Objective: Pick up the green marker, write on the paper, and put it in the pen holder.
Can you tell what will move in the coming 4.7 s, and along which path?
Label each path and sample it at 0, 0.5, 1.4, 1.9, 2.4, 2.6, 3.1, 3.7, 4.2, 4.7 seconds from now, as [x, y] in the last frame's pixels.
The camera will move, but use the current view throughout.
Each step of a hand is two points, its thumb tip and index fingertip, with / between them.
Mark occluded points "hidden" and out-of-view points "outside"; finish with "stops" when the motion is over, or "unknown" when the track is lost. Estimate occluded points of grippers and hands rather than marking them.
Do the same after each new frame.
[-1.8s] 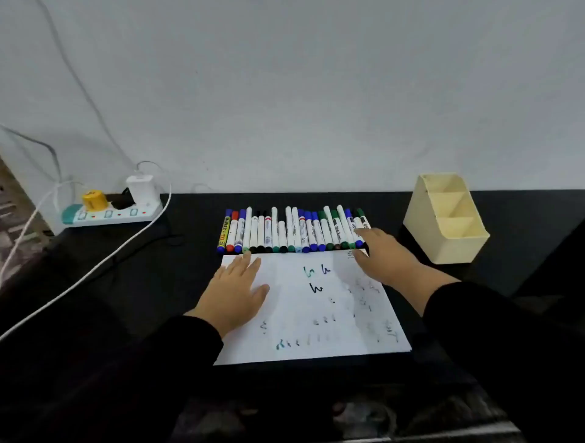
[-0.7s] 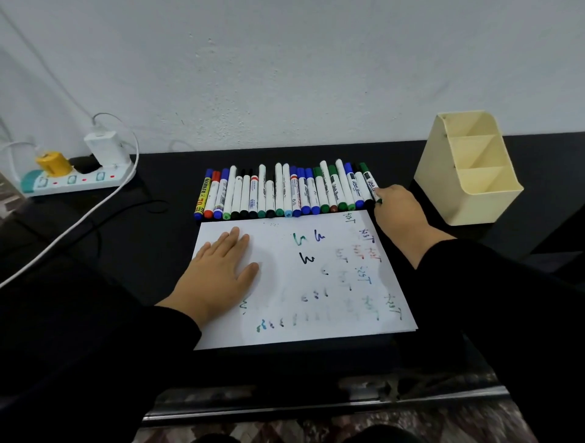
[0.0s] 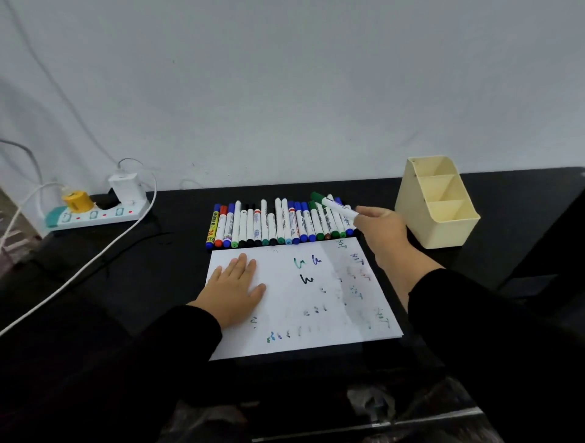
green marker: [336, 206] [286, 222] [279, 216] [257, 215] [274, 211] [272, 214] [249, 237] stops
green marker cap: [317, 197] [257, 235] [257, 238] [237, 236] [218, 254] [205, 272] stops
left hand: [262, 281]/[251, 253] [263, 236]/[261, 225] [263, 238]/[261, 253] [243, 237]/[243, 253] [225, 252]/[225, 245] [214, 273]/[214, 261] stops
right hand: [357, 218]/[355, 207] [317, 206]/[306, 208] [270, 208]/[274, 221] [248, 209]/[248, 220] [263, 195]/[266, 214] [256, 211]/[263, 218] [231, 230]/[242, 237] [228, 231]/[237, 239] [230, 230]/[239, 238] [235, 234]/[242, 239]

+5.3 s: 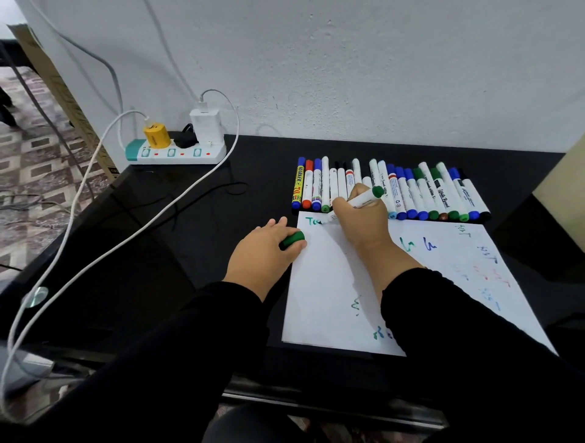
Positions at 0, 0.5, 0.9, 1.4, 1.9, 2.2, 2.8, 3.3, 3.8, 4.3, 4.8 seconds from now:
green marker: [355, 203] [357, 202] [364, 200] [370, 179] [382, 190] [393, 186] [403, 187] [377, 188] [453, 174] outside outside
green marker cap: [292, 239] [291, 239] [291, 240] [305, 209] [336, 210] [344, 201] [358, 200] [344, 198] [450, 170] outside outside
left hand: [303, 237]/[300, 221] [303, 237]/[299, 222] [302, 238]/[300, 223] [321, 211]/[317, 196] [357, 213]/[358, 198] [358, 203]/[361, 203] [366, 197]/[373, 192] [357, 191]/[350, 189] [355, 240]/[335, 207] [358, 263]/[338, 227] [357, 263]/[337, 226]
right hand: [342, 202]/[352, 207] [346, 199]/[355, 205] [350, 197]/[363, 201] [351, 168]/[369, 179] [368, 172]/[391, 187] [386, 159]/[392, 185] [393, 170]/[405, 186] [386, 185]/[381, 162] [447, 173]/[441, 158] outside outside

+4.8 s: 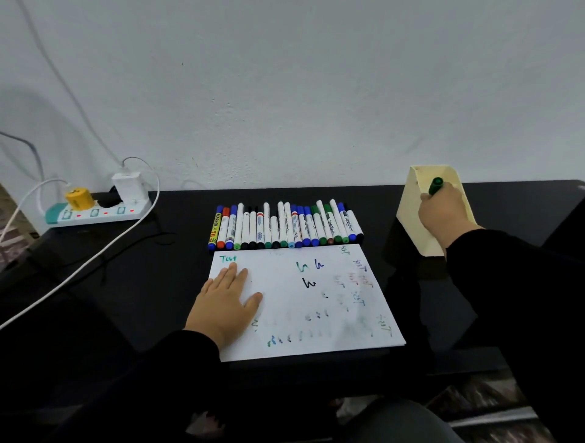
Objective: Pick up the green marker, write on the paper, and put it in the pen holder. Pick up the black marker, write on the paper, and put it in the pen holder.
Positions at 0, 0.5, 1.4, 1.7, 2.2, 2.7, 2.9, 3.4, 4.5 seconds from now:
green marker: [433, 190] [413, 199] [404, 207] stops
black marker: [354, 222] [354, 222] [354, 222] [354, 222] [354, 222] [358, 219] [361, 215] [304, 228] [269, 224]
green marker cap: [435, 186] [415, 195] [404, 202] stops
black marker cap: hidden hidden hidden hidden hidden hidden hidden [269, 238] [244, 245]
cream pen holder: [436, 211] [420, 221] [415, 229] [422, 226] stops
left hand: [259, 287]/[244, 260] [259, 287]/[244, 261] [258, 288]/[244, 263] [259, 287]/[244, 261] [259, 286]/[245, 260] [259, 288]/[245, 262] [259, 290]/[245, 264] [278, 247]/[263, 216] [244, 242]/[243, 266]
right hand: [427, 194]/[439, 191] [409, 205]/[415, 215] [402, 211]/[426, 206] [368, 209]/[375, 206] [355, 234]/[353, 226] [365, 229]/[363, 232] [374, 217]/[368, 228] [340, 214]/[325, 219] [251, 226]/[260, 233]

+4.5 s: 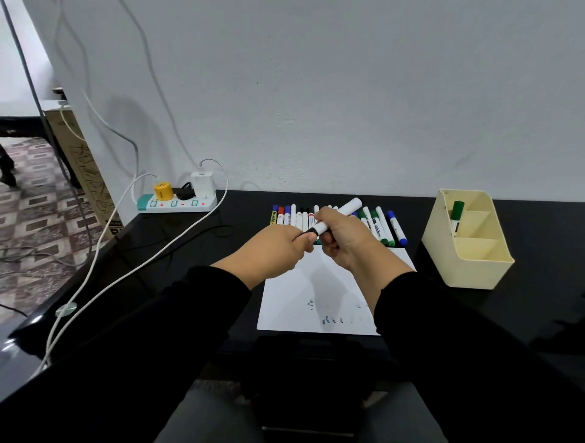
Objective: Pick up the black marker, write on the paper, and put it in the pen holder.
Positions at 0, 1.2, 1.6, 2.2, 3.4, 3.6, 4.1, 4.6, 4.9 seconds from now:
black marker: [333, 217] [294, 222] [335, 216] [317, 231] [303, 241] [303, 242] [305, 241] [317, 236] [323, 223]
black marker cap: [311, 233] [278, 237] [274, 236] [268, 259] [266, 266] [266, 266] [266, 266] [266, 266] [266, 250]
left hand: [313, 230]/[310, 250] [276, 232]/[272, 254] [273, 234]/[262, 252] [268, 258]/[266, 250] [268, 263]/[266, 252] [269, 263]/[268, 253] [269, 264]/[268, 254] [269, 264]/[267, 254] [272, 248]/[271, 239]
right hand: [316, 218]/[326, 224] [280, 227]/[279, 228] [315, 217]/[317, 218] [301, 225]/[303, 237] [294, 237]/[301, 244] [293, 242]/[301, 247] [298, 241]/[305, 246] [310, 236]/[315, 239] [312, 217]/[315, 224]

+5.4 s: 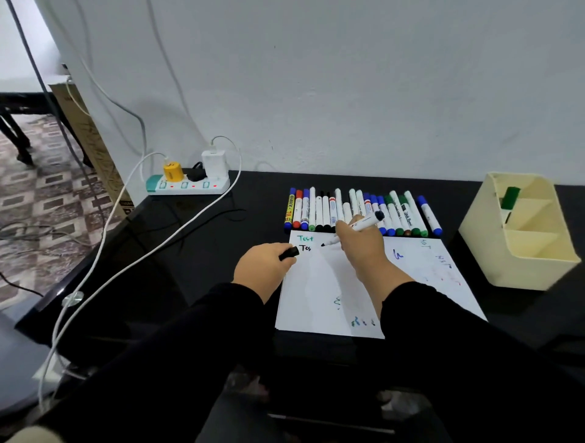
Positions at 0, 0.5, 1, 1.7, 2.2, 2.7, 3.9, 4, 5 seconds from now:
black marker: [354, 228] [339, 233] [349, 229] [385, 214] [395, 205] [386, 214] [470, 186] [497, 181] [514, 204]
black marker cap: [289, 253] [287, 255] [286, 255] [334, 238] [348, 222] [345, 224] [483, 185] [503, 186] [515, 203]
left hand: [293, 252]/[293, 242] [289, 252]/[288, 246] [291, 254]/[289, 245] [343, 239]/[342, 220] [350, 219]/[350, 214] [345, 217]/[342, 215] [315, 270]/[295, 245] stops
right hand: [340, 225]/[350, 232] [324, 228]/[334, 239] [337, 227]/[345, 233] [357, 208]/[376, 216] [365, 195]/[391, 202] [357, 206]/[376, 211] [449, 185]/[451, 189] [482, 175]/[484, 176] [490, 205]/[533, 204]

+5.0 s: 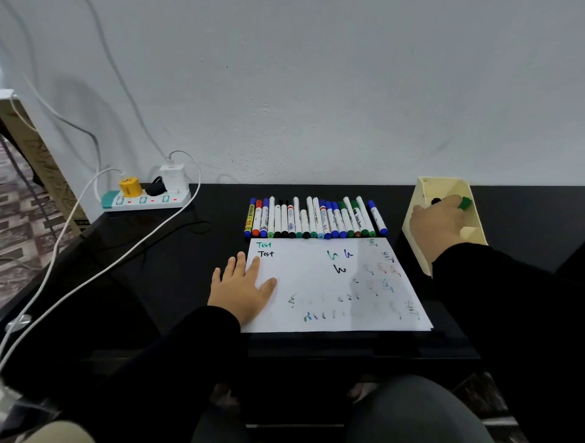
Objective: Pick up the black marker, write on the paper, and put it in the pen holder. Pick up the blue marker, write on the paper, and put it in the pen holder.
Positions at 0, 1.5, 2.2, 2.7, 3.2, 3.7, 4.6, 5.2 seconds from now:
blue marker: [378, 217] [367, 204] [318, 221] [316, 209] [327, 209] [324, 208] [288, 244] [286, 245]
blue marker cap: [371, 205] [358, 192] [294, 233] [292, 229] [274, 235] [253, 245] [237, 270] [238, 271]
left hand: [273, 275]/[255, 252] [271, 271]/[251, 252] [305, 233]/[304, 225] [295, 227]/[298, 243] [279, 233]/[277, 252] [258, 244]/[253, 231] [241, 267]/[236, 256] [242, 267]/[237, 256]
right hand: [420, 205]/[454, 203] [375, 215]/[370, 219] [336, 195]/[331, 209] [300, 209]/[300, 221] [316, 205]/[319, 215] [302, 201]/[307, 214] [268, 238]/[276, 247] [268, 242]/[277, 249]

